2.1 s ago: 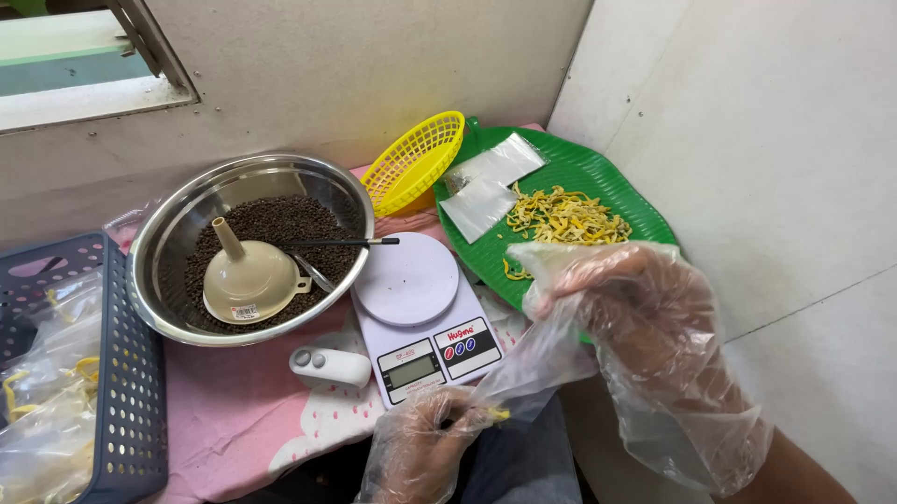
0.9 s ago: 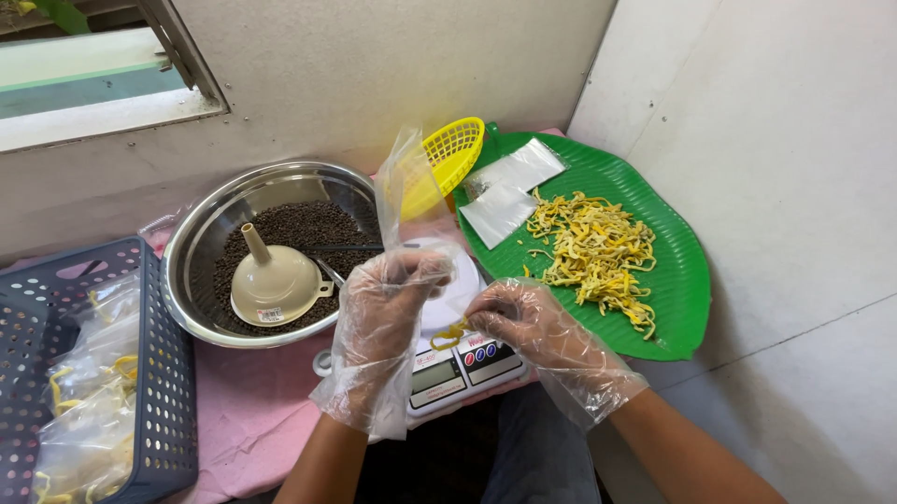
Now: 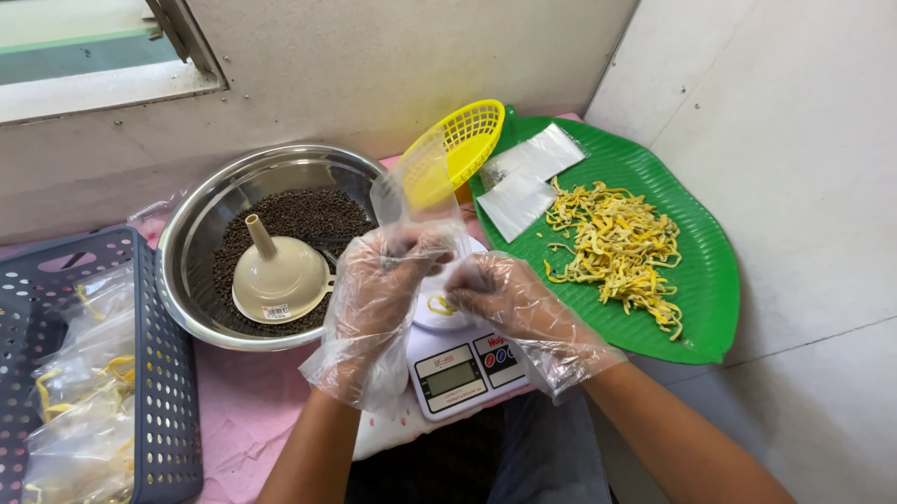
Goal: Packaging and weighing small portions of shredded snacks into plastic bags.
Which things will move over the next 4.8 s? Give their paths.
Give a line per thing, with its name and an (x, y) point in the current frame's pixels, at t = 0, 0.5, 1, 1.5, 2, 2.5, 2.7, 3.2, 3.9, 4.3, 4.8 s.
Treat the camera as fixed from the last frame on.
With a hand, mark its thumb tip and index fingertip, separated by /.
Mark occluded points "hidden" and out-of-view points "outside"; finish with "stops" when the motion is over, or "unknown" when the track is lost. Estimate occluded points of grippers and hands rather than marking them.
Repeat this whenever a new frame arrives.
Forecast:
clear plastic bag with yellow snack strips: (432, 231) (437, 245) (445, 247) (449, 221) (439, 195) (442, 199) (450, 196) (465, 203) (438, 253) (441, 258) (440, 263)
left hand: (444, 238)/(445, 243) (444, 233)/(445, 236) (433, 227)/(435, 236) (455, 212)/(450, 239) (443, 207)/(447, 226) (444, 222)/(447, 241) (451, 226)/(453, 247) (467, 224)/(468, 245) (420, 221)/(425, 225) (430, 212)/(428, 210) (430, 217)/(426, 218)
right hand: (448, 292)/(445, 289) (466, 282)/(459, 272) (488, 298)/(485, 280) (505, 393)/(486, 350) (497, 398)/(491, 352) (522, 384)/(514, 342) (525, 368)/(519, 325) (464, 311)/(466, 302) (476, 302)/(471, 277) (473, 286)/(467, 260) (469, 293)/(468, 292)

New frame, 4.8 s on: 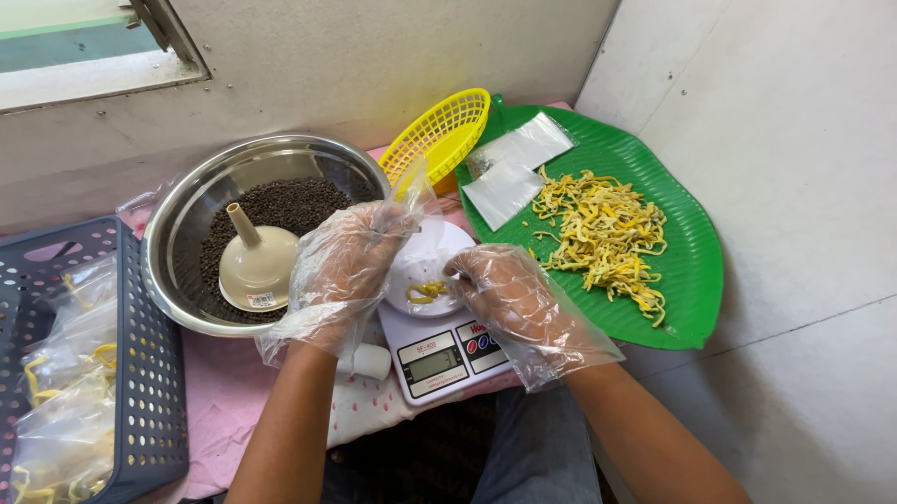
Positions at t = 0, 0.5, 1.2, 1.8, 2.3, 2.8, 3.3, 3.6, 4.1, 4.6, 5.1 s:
clear plastic bag with yellow snack strips: (422, 249) (424, 249) (429, 252) (450, 222) (555, 329) (572, 356) (556, 357) (544, 359) (542, 350) (535, 350) (530, 330)
long yellow snack strip: hidden hidden hidden hidden (732, 223) (718, 253) (639, 265) (610, 266) (587, 260) (562, 266) (561, 274)
left hand: (409, 203)/(408, 205) (411, 202)/(409, 216) (428, 223)/(423, 220) (452, 223)/(451, 214) (545, 328)/(551, 337) (568, 333)/(570, 363) (561, 330)/(565, 349) (553, 328)/(572, 352) (547, 309)/(546, 338) (523, 311)/(515, 259) (520, 274)/(529, 277)
right hand: (452, 279)/(452, 279) (472, 268)/(477, 240) (567, 208)/(563, 201) (529, 248)/(533, 249) (785, 193)/(828, 148) (753, 239)/(797, 203) (677, 261)/(694, 239) (653, 262)/(636, 243) (663, 280)/(622, 189) (625, 269)/(622, 246) (643, 260)/(639, 240)

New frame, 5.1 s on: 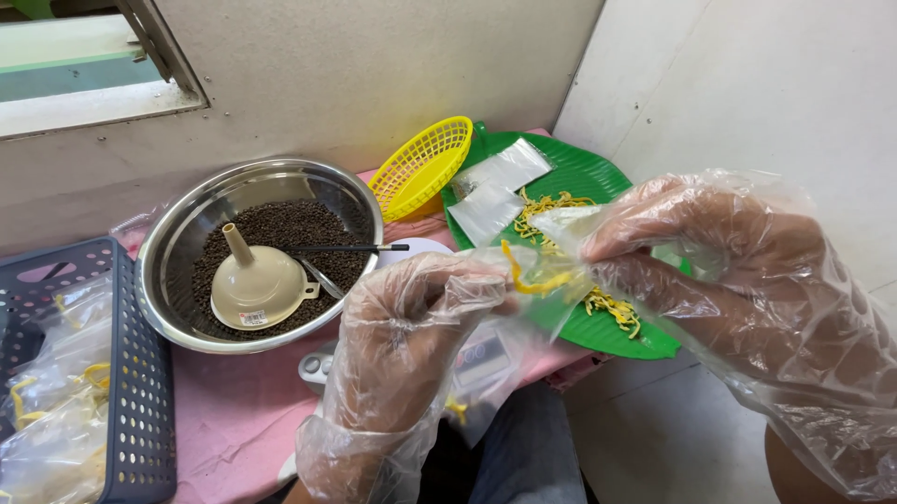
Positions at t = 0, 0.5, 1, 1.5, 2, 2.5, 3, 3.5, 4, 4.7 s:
clear plastic bag with yellow snack strips: (507, 333) (538, 345) (550, 287) (464, 263) (458, 270) (434, 248) (412, 251) (411, 256) stops
long yellow snack strip: (533, 283) (549, 300) hidden hidden hidden hidden hidden hidden hidden hidden
left hand: (496, 282)/(506, 287) (531, 276)/(533, 266) (542, 249)/(542, 251) (438, 192)/(436, 196) (429, 186)/(430, 197) (395, 182)/(398, 202) (380, 193)/(385, 204) (386, 201)/(390, 213) (392, 200)/(395, 210) (383, 205)/(392, 207)
right hand: (603, 268)/(598, 252) (625, 249)/(625, 230) (632, 247)/(633, 151) (457, 332)/(450, 346) (447, 343)/(452, 348) (434, 307)/(444, 299) (419, 294)/(423, 272) (454, 290)/(477, 242) (471, 276)/(484, 247) (438, 274)/(446, 256)

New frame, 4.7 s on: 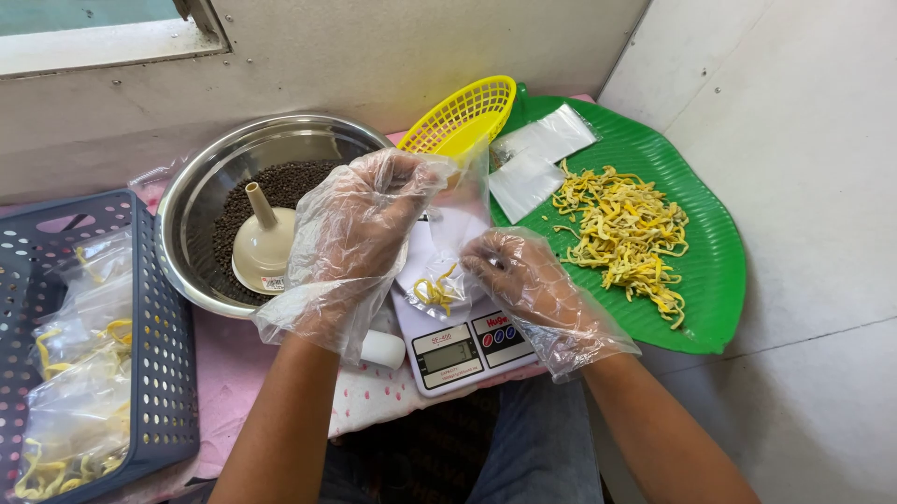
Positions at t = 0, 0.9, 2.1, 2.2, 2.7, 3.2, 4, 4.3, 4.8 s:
clear plastic bag with yellow snack strips: (448, 235) (453, 257) (470, 222) (471, 229) (467, 235) (496, 276) (500, 304) (507, 312) (529, 328)
left hand: (427, 169)/(434, 171) (443, 222)/(441, 229) (442, 232)/(438, 194) (479, 284)/(442, 188) (475, 296)/(474, 290) (472, 327)/(433, 262) (481, 336)/(479, 292) (482, 336)/(485, 321) (511, 330)/(512, 317)
right hand: (472, 247)/(480, 229) (474, 265)/(479, 258) (470, 268)/(475, 269) (492, 267)/(498, 264) (512, 307)/(501, 285) (528, 311)/(524, 310) (534, 318)/(541, 297) (542, 314)/(545, 271) (559, 327)/(548, 308)

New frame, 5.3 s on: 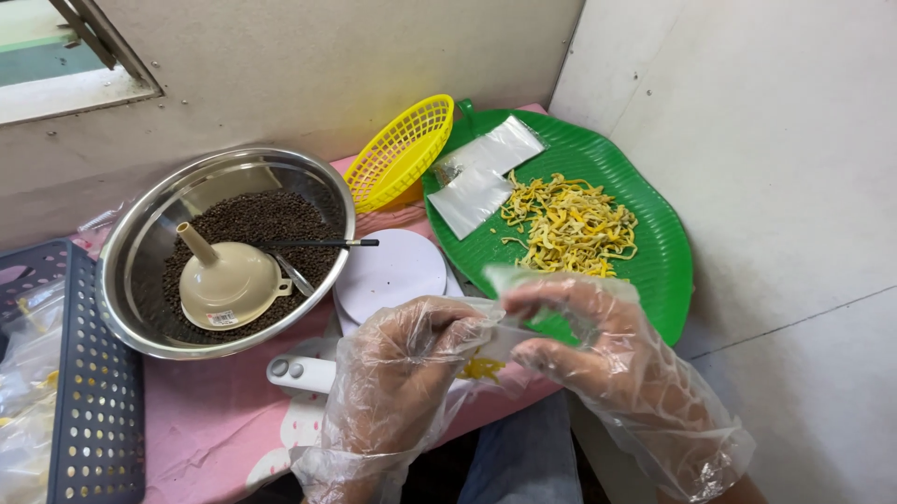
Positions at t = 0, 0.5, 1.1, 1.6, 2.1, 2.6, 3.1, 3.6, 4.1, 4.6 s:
clear plastic bag with yellow snack strips: (479, 350) (502, 358) (508, 356) (511, 364) (486, 355) (497, 357) (506, 384) (527, 400) (523, 396) (508, 389)
left hand: (474, 328)/(483, 322) (509, 360)/(476, 296) (479, 320)/(490, 322) (484, 345)/(486, 339) (440, 390)/(505, 397) (471, 369)/(474, 339) (422, 352)/(425, 353) (516, 378)/(517, 378) (503, 372)/(509, 371) (486, 373)/(477, 358)
right hand: (522, 350)/(506, 306) (549, 303)/(555, 302) (552, 320)/(569, 309) (548, 327)/(543, 321) (539, 339)/(532, 343) (520, 402)/(511, 387) (571, 414)/(552, 397) (553, 391)/(546, 385) (571, 378)/(570, 374) (541, 378)/(535, 371)

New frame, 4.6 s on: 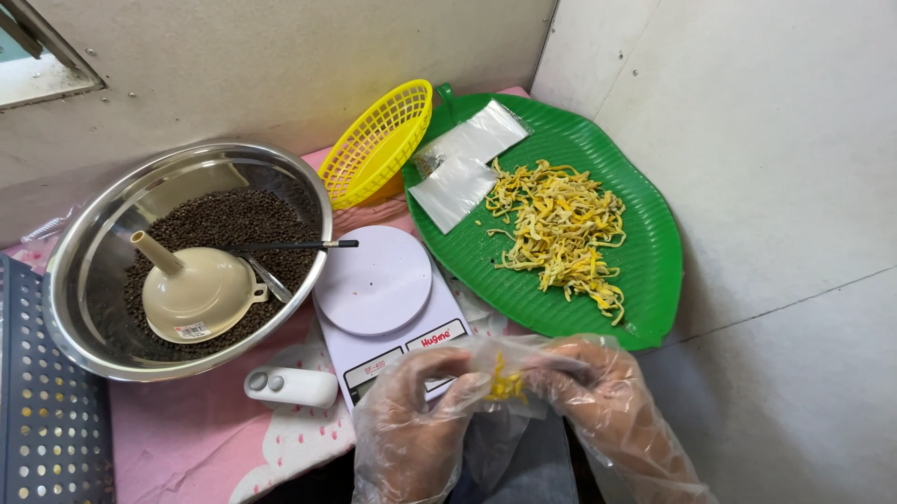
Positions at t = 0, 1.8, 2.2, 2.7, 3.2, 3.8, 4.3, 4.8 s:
clear plastic bag with yellow snack strips: (502, 392) (530, 429) (528, 401) (518, 409) (510, 401) (511, 397) (508, 380) (519, 401)
left hand: (478, 378)/(467, 362) (514, 407)/(537, 397) (495, 408)/(542, 392) (513, 411)/(528, 404) (503, 415)/(530, 403) (501, 406)/(502, 403) (467, 408)/(435, 370) (511, 420)/(520, 374)
right hand: (535, 378)/(528, 370) (573, 465)/(547, 446) (570, 436)/(557, 420) (564, 413)/(570, 401) (555, 425)/(547, 409) (553, 407)/(555, 405) (540, 407)/(533, 399) (546, 417)/(540, 412)

